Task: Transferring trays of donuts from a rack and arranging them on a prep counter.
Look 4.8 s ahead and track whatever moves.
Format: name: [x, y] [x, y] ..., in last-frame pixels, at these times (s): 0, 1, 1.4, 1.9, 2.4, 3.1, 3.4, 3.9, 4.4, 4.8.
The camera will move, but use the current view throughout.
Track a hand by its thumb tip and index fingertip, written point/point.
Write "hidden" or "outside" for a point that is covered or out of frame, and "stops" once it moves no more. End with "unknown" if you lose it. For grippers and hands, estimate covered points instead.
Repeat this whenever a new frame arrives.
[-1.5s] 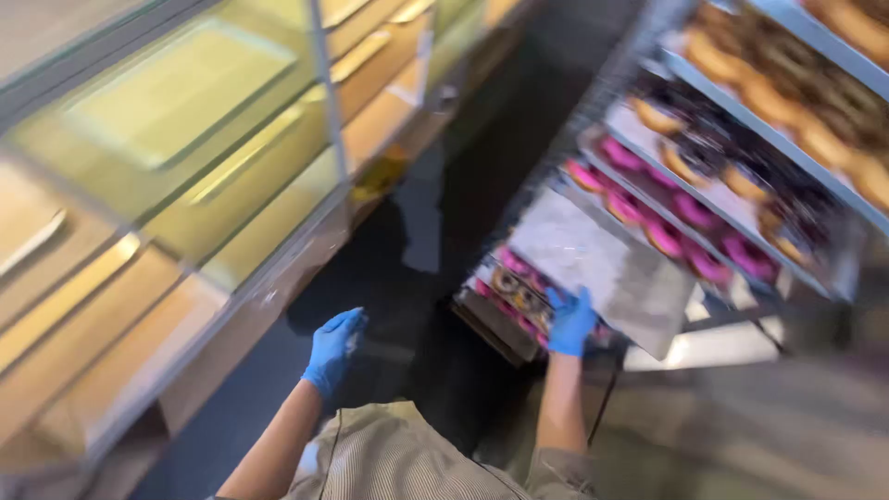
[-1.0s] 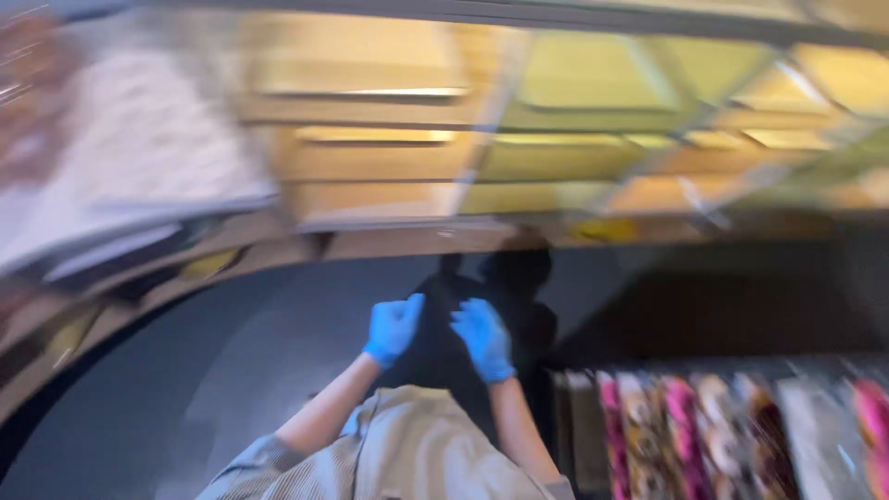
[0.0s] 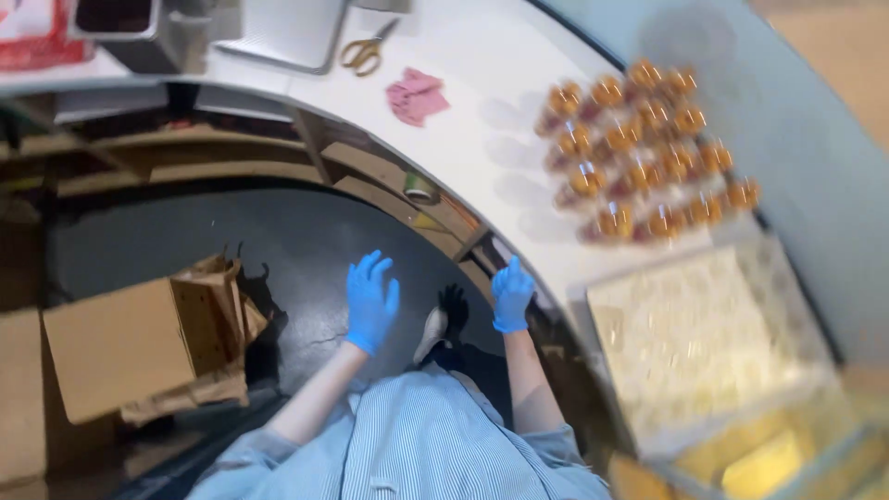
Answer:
pink cloth: [415, 96] [415, 96] [415, 96] [355, 80] outside [315, 5] stops
textured metal tray: [285, 28] [285, 28] [285, 28] [285, 28] [285, 28] [279, 44] [273, 63] [257, 94] [253, 109] [381, 131]
left hand: [396, 284]/[387, 262] [296, 55]/[301, 39] [341, 40]/[340, 19] [289, 71]/[321, 72] [253, 70]/[263, 75] [264, 117]/[269, 122] [259, 135]/[261, 137] [255, 172]/[260, 173] [210, 186]/[226, 187] [285, 23]/outside
right hand: [514, 261]/[511, 291] [485, 219]/[477, 217] [518, 209]/[522, 211] [372, 62]/[361, 59] outside [308, 81]/[319, 85] [324, 101]/[325, 103] [316, 130]/[324, 133] [310, 137]/[310, 141] [367, 191]/[365, 186]

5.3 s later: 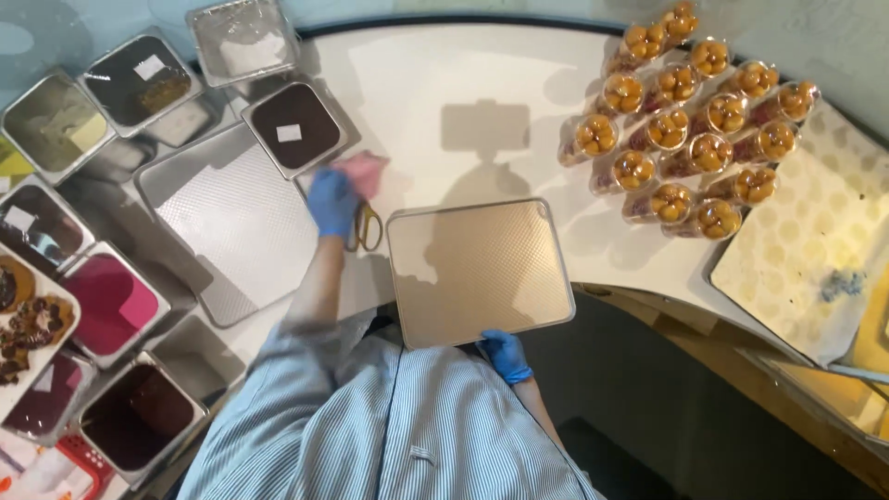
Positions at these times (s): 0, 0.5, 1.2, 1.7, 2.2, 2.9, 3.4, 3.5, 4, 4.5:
pink cloth: [358, 175] [278, 282] [278, 282] [278, 282] [278, 282] hidden hidden hidden hidden hidden
textured metal tray: [479, 272] [474, 226] [469, 128] [468, 158] [519, 264] [576, 315] [576, 315] hidden hidden hidden
gold-handled scissors: [364, 222] [382, 228] [374, 244] [372, 242] [372, 242] [372, 242] hidden hidden hidden hidden
left hand: [345, 185]/[344, 186] [393, 278]/[394, 247] [380, 284]/[378, 255] [375, 275]/[374, 250] [475, 207]/[473, 179] [551, 275]/[552, 254] [572, 452]/[575, 436] [546, 438]/[549, 421] [643, 467]/[643, 436] outside
right hand: [490, 333]/[483, 329] [487, 276]/[481, 277] [483, 183]/[468, 191] [487, 209]/[478, 220] [521, 308]/[508, 323] [598, 473]/[593, 461] outside outside outside outside

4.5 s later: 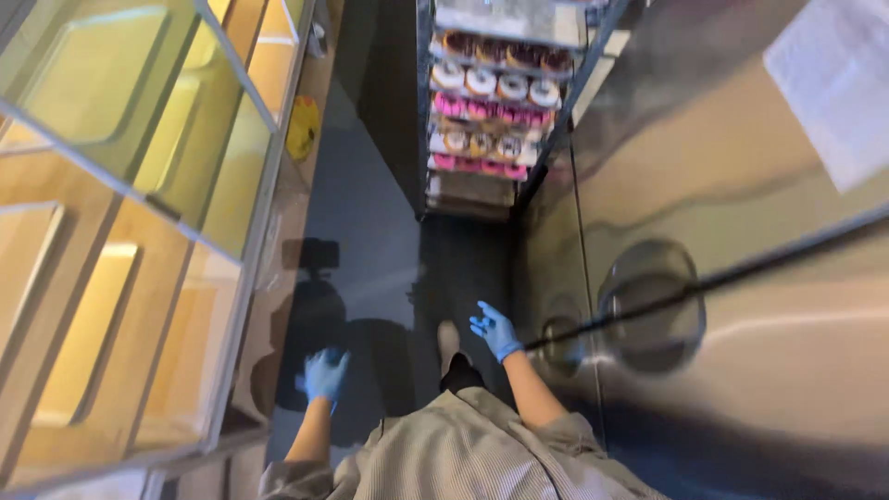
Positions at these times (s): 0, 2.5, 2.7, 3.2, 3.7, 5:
large tray of chocolate sprinkle donuts: hidden [525, 135] [521, 143] [505, 182] [487, 200] [333, 435]
left hand: [347, 350]/[328, 347] [364, 311]/[353, 316] [366, 312]/[356, 316] [385, 229]/[380, 230] [419, 220]/[412, 206] outside
right hand: [487, 300]/[478, 294] [521, 164]/[526, 151] [534, 171]/[539, 165] [547, 220]/[547, 213] [532, 278]/[527, 277] [429, 372]/[448, 378]

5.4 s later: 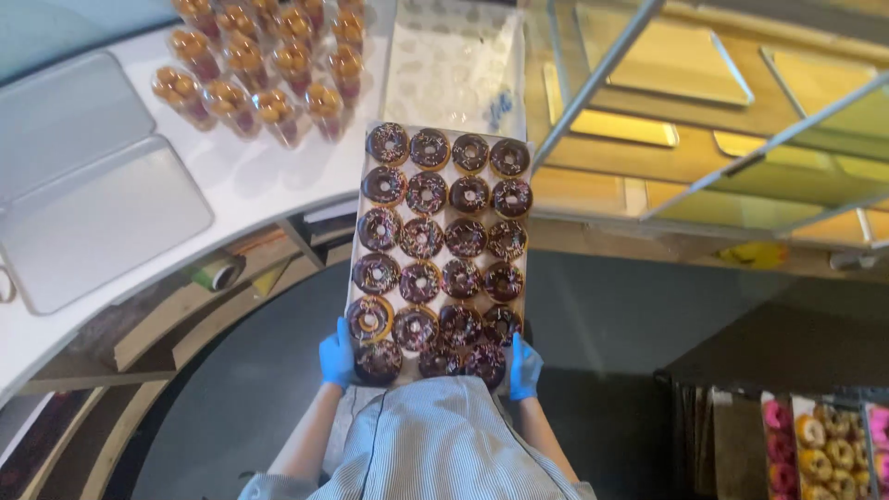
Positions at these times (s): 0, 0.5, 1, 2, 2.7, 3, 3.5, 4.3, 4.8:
large tray of chocolate sprinkle donuts: [440, 257] [427, 145] [422, 72] hidden hidden hidden hidden [384, 62] [384, 62]
white serving tray: hidden hidden hidden outside outside outside outside [63, 287] [143, 229]
left hand: [345, 318]/[351, 335] [337, 182]/[340, 193] [352, 144]/[346, 153] [14, 408]/[21, 364] outside outside outside outside outside/[4, 236]
right hand: [516, 333]/[510, 337] [501, 205]/[494, 215] [491, 112]/[490, 118] [122, 266]/[116, 262] outside outside outside [93, 250]/[83, 246] [166, 224]/[170, 216]

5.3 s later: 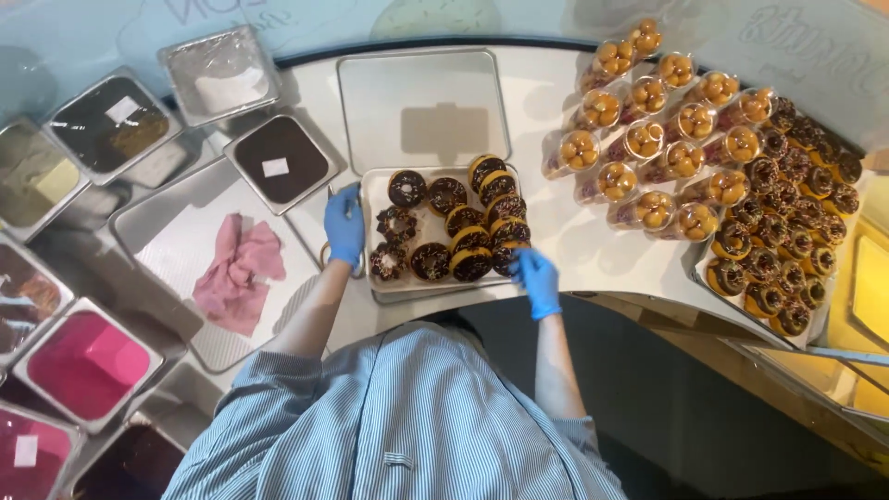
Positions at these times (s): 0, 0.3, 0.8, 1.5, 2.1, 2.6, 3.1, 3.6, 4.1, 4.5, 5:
pair of chocolate sprinkle donuts: [426, 193] [423, 195] [425, 189] [390, 106] [367, 48] [354, 36] [372, 45] stops
pair of chocolate sprinkle donuts: [493, 182] [489, 183] [483, 187] [488, 171] [382, 96] stops
chocolate sprinkle donut: [506, 211] [506, 211] [506, 211] [506, 211] [506, 211] [506, 211] [506, 211] [529, 215] [434, 77] [411, 53] [408, 20]
pair of chocolate sprinkle donuts: [510, 246] [510, 246] [510, 246] [510, 246] [510, 246] [510, 246] [510, 246] [533, 254] [511, 162] [413, 87] [412, 54]
chocolate sprinkle donut: [465, 222] [465, 222] [465, 222] [465, 222] [465, 222] [465, 222] [465, 222] [465, 222] [465, 222] [465, 222] [461, 167]
left hand: [356, 205]/[357, 188] [390, 192]/[380, 180] [414, 185]/[399, 176] [400, 128]/[378, 94] [368, 75]/[350, 34] [351, 73]/[335, 48] [489, 207]/[478, 176] [533, 217]/[524, 194] [436, 86]/[427, 59] [407, 64]/[402, 42] [445, 221]/[446, 199]
right hand: [519, 254]/[511, 254] [511, 195]/[516, 172] [489, 196]/[493, 163] [487, 188]/[491, 153] [385, 121]/[399, 84] [443, 120]/[450, 104] [523, 241]/[525, 206] [529, 264]/[547, 233] [504, 191]/[529, 159] [416, 131]/[434, 94] [481, 233]/[486, 217]

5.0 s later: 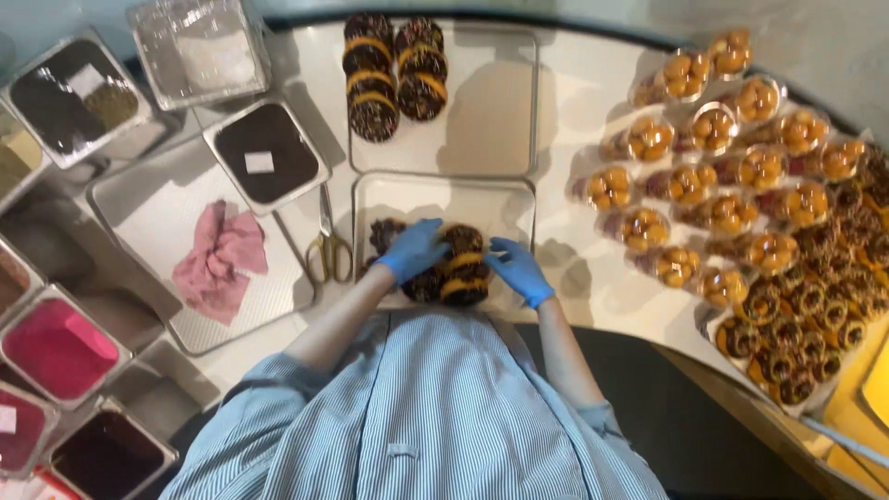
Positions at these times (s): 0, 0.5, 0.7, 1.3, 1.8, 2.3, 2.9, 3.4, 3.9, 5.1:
white serving tray: [443, 243] [443, 243] [443, 243] [443, 243] [443, 243] [443, 243] [443, 243] [443, 243] [443, 243] [478, 205]
chocolate sprinkle donut: [461, 239] [423, 201] [369, 163] [359, 146] [348, 167] stops
chocolate sprinkle donut: [465, 268] [465, 266] [467, 269] [413, 142] [405, 144] stops
chocolate sprinkle donut: [464, 292] [464, 292] [464, 292] [464, 292] [465, 280] [431, 152] [453, 123] stops
chocolate sprinkle donut: [424, 285] [424, 285] [424, 285] [424, 285] [424, 285] [424, 285] [448, 284] [537, 139] [520, 55] [500, 51]
pair of flower-shaped chocolate donuts: [385, 247] [385, 247] [385, 247] [385, 247] [386, 251] [388, 254] [413, 274] [492, 50] [515, 11] [504, 11]
left hand: [446, 241]/[450, 216] [414, 187]/[408, 177] [365, 149]/[356, 128] [383, 167]/[369, 142] [394, 230]/[379, 215] [390, 233]/[377, 220] [411, 276]/[403, 253] [486, 67]/[479, 27] [499, 26]/outside [391, 185]/[393, 169]
right hand: [485, 254]/[492, 235] [473, 264]/[481, 234] [476, 264]/[482, 242] [441, 155]/[457, 126] [471, 276]/[481, 259] [436, 156]/[457, 138] [453, 273]/[463, 255] [532, 152]/[553, 136] [517, 70]/[536, 53] [562, 202]/[573, 189]

